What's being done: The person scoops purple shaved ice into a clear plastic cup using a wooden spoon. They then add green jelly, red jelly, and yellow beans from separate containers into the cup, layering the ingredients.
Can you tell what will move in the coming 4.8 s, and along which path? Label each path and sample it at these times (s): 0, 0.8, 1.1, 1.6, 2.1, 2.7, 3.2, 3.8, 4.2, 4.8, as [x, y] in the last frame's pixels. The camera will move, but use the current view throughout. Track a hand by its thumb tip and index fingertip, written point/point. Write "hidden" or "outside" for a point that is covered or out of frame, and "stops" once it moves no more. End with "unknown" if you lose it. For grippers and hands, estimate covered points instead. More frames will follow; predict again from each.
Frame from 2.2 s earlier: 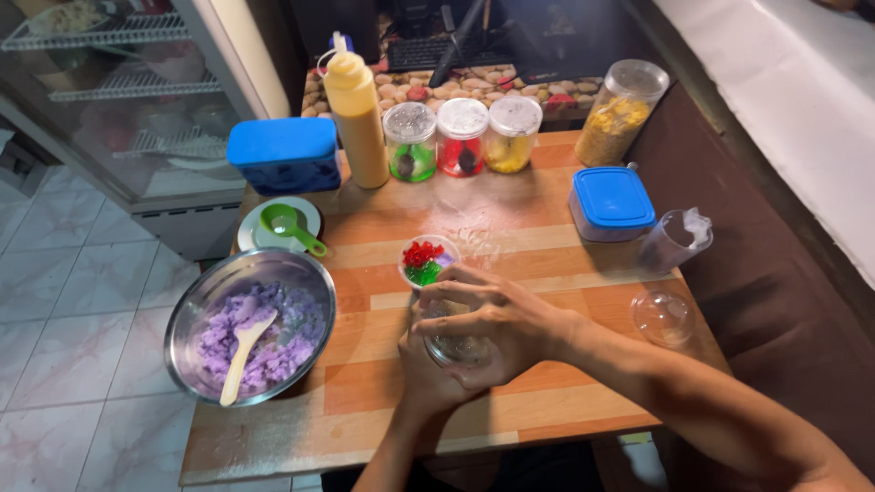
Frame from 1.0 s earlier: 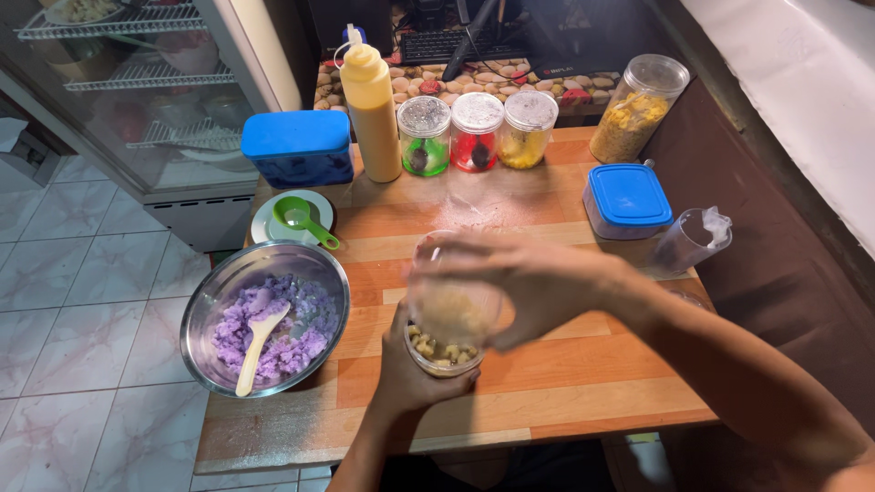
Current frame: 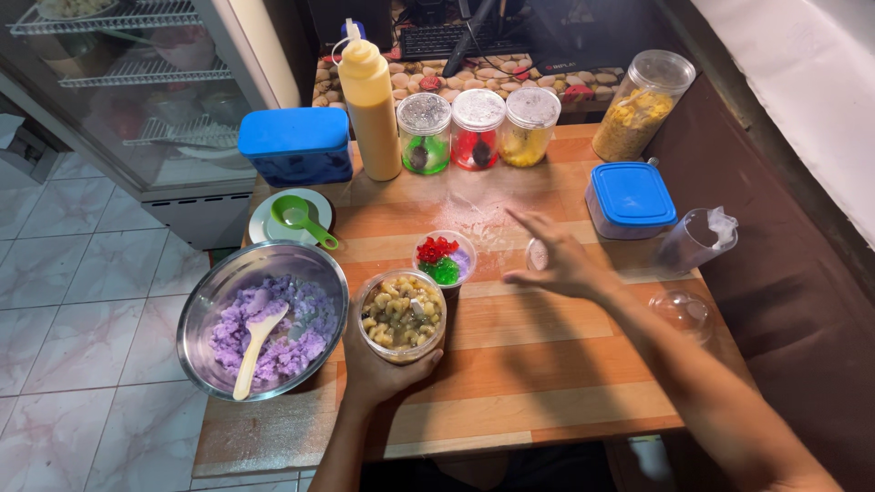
tall clear jar of beans: [401, 321] [401, 306] [393, 289] [405, 290] [420, 290] [423, 289] [434, 290] [434, 283] [424, 283] [417, 282]
clear plastic dessert cup: [444, 261] [481, 257] [497, 256] stops
white plastic spoon: [417, 312] [417, 312] [417, 312] [417, 312] [428, 279] [431, 265] [446, 254] [460, 274] [465, 262] [462, 247]
left hand: [438, 353]/[383, 281] [439, 335]/[376, 268] [431, 316]/[370, 256] [438, 316]/[375, 249] [451, 314]/[391, 246] [454, 315]/[393, 245] [460, 315]/[401, 244] [461, 306]/[401, 242] [460, 309]/[387, 243] [465, 303]/[383, 252]
right hand: [506, 281]/[508, 211] [475, 295]/[475, 232] [505, 285]/[496, 229] [464, 272]/[461, 254] [443, 276]/[444, 265] [446, 261]/[443, 248] [481, 249]/[479, 244] [503, 260]/[488, 263] [512, 250]/[499, 254] [523, 238]/[508, 235]

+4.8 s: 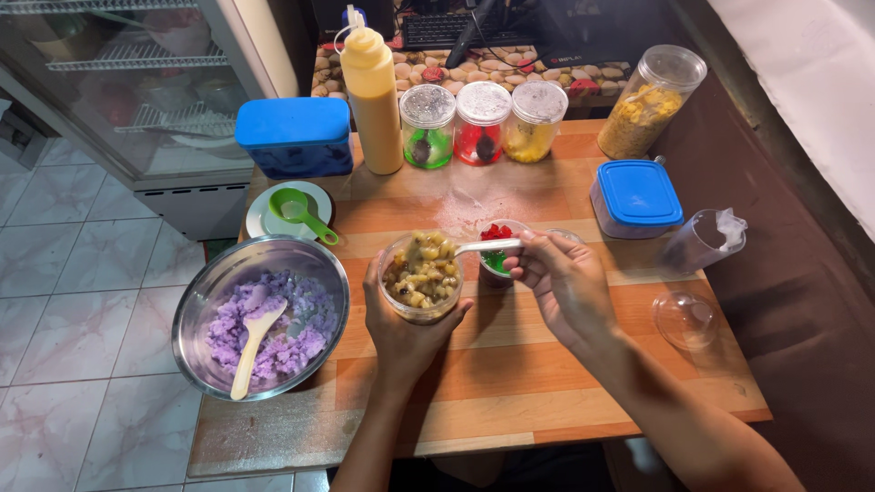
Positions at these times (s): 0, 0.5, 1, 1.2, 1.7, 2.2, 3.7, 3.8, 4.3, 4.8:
white plastic spoon: [473, 247] [557, 231] [555, 250] [546, 250] [550, 255] [554, 244] [493, 260] [489, 260] [489, 252] [553, 231]
right hand: [529, 237]/[514, 233] [604, 228]/[594, 228] [575, 266]/[582, 255] [564, 280]/[568, 269] [574, 284]/[575, 275] [596, 253]/[601, 242] [538, 249]/[523, 249] [534, 249]/[519, 246] [541, 242]/[529, 242] [587, 237]/[583, 228]

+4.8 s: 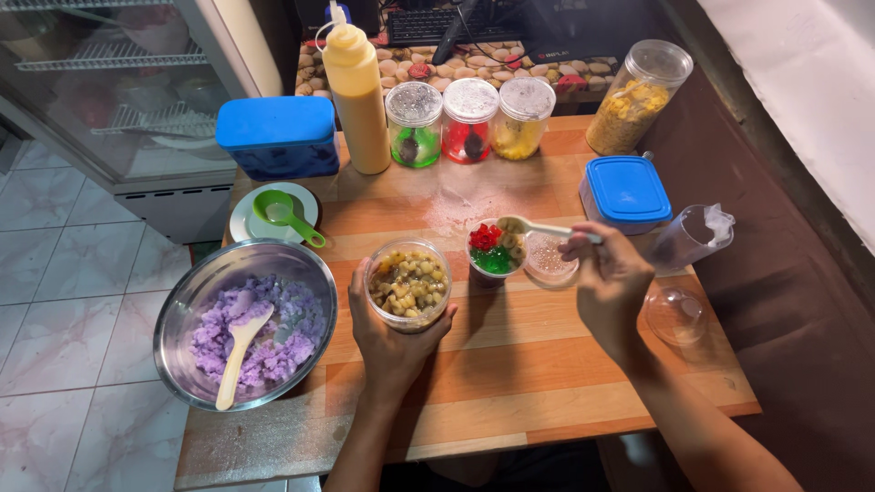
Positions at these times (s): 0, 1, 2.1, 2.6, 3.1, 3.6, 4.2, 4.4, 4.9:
clear bean jar lid: [550, 260] [550, 260] [550, 260] [550, 260] [550, 260] [541, 257] [458, 233] [391, 279] [375, 287]
white plastic spoon: [544, 230] [533, 248] [389, 260] [395, 260] [391, 259] [391, 259] [391, 259] hidden hidden
right hand: [578, 235]/[573, 226] [557, 270]/[559, 259] [405, 241]/[408, 231] [440, 259]/[397, 247] [492, 227]/[445, 194] [536, 291]/[530, 212] [475, 277]/[438, 207] [427, 324]/[362, 271] [382, 335]/[365, 246]

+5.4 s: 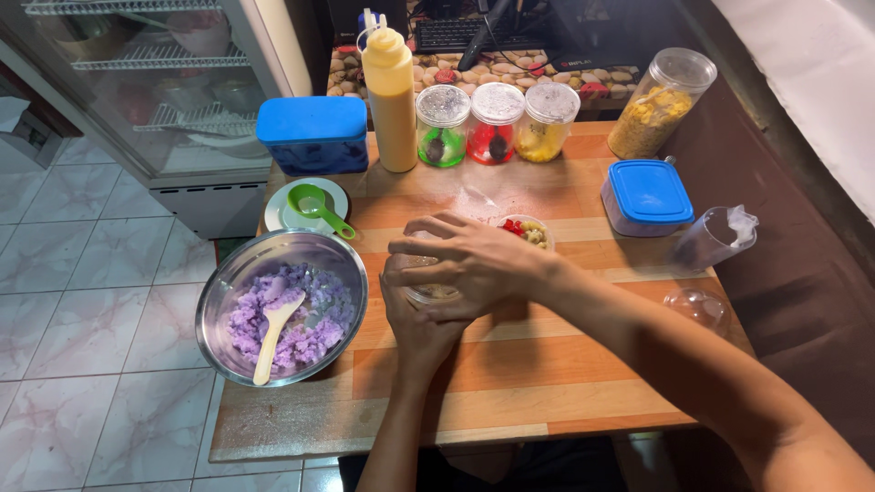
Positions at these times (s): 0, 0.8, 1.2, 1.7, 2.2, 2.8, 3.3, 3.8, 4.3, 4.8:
tall clear jar of beans: [432, 280] [427, 268] [456, 207] [551, 171] [587, 150] [603, 126] [604, 108] [610, 102] stops
clear bean jar lid: [431, 261] [431, 242] [456, 163] [567, 131] [608, 108] [626, 86] [623, 67] stops
short clear jar of corn: [545, 127] [545, 127] [545, 127] [545, 127] [545, 127] [545, 127] [545, 127] [545, 127] [542, 134] [568, 190]
clear corn jar lid: [551, 102] [551, 102] [551, 102] [551, 102] [551, 102] [551, 102] [551, 102] [551, 102] [550, 104] [579, 163]
left hand: [477, 300]/[408, 246] [475, 298]/[384, 246] [464, 289]/[393, 246] [477, 281]/[411, 237] [473, 279]/[413, 236] [470, 278]/[409, 234] [479, 275]/[420, 228] [475, 272]/[418, 226] [481, 292]/[426, 244] [510, 303]/[455, 253]
right hand: [422, 318]/[394, 280] [404, 283]/[393, 221] [435, 198]/[441, 136] [544, 171]/[554, 118] [585, 149]/[598, 101] [611, 124]/[618, 83] [617, 106]/[614, 69] [576, 123]/[570, 59] [529, 146]/[527, 85] [550, 202]/[559, 143]

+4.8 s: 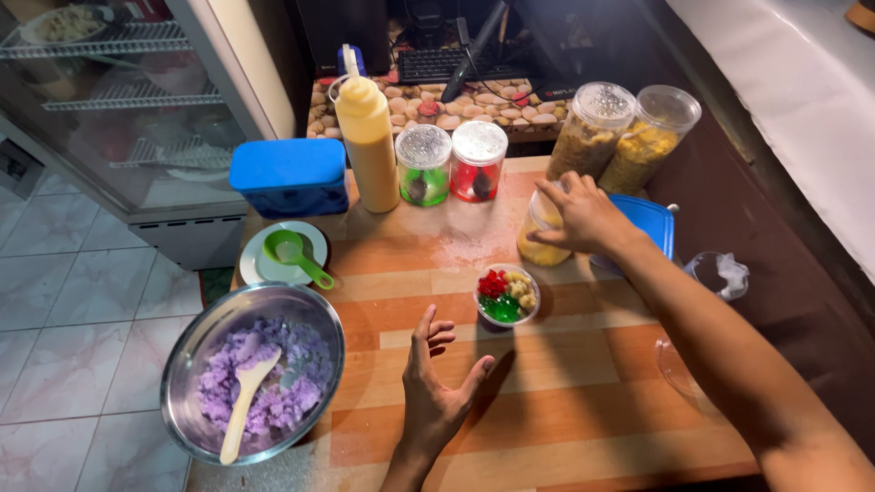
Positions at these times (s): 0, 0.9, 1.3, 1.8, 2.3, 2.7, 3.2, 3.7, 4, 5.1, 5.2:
short clear jar of corn: [548, 231] [490, 350] [421, 368] [412, 382] [418, 381] [435, 374] [434, 375] [437, 372] [438, 370] [433, 336] [435, 337]
clear corn jar lid: [558, 205] [536, 331] [435, 397] [565, 287] [569, 344] [576, 380] stops
black plastic spoon: hidden hidden [420, 396] [420, 396] [420, 396] [446, 393] [453, 379] [478, 358] [479, 348] [531, 282] [531, 285]
left hand: [490, 358]/[431, 305] [421, 363]/[461, 326] [377, 357]/[409, 329] [359, 358]/[397, 338] [359, 345]/[404, 323] [382, 336]/[427, 330] [378, 338]/[422, 331] [374, 342]/[421, 331] [375, 343]/[433, 338] [373, 334]/[421, 320] [375, 334]/[423, 321]
right hand: [531, 241]/[538, 181] [476, 344]/[491, 269] [402, 418]/[380, 354] [526, 288]/[558, 227] [545, 335]/[554, 302] [493, 409]/[452, 408] [471, 393]/[476, 382] [507, 339]/[509, 359] [516, 333]/[514, 349] [559, 286]/[560, 287] [556, 289]/[560, 288]

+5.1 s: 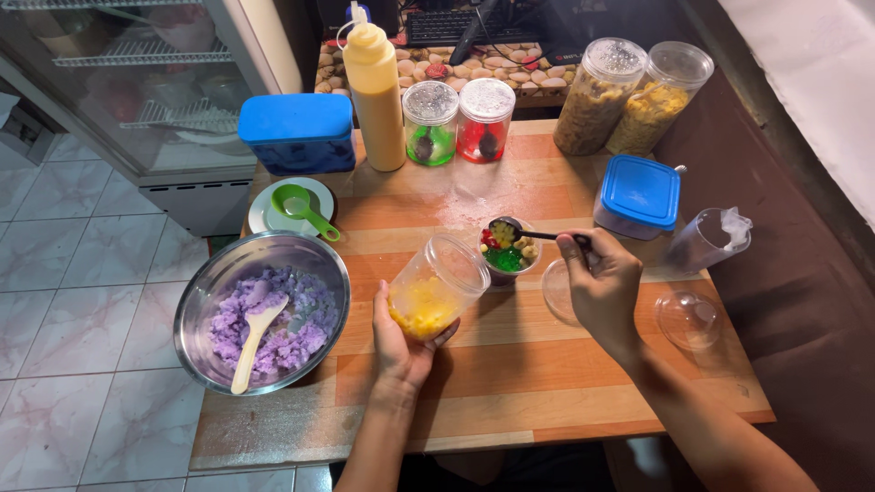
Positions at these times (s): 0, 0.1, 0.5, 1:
right hand: [560, 238]/[561, 240] [557, 241]/[561, 241] [556, 253]/[554, 245] [556, 256]/[557, 253]

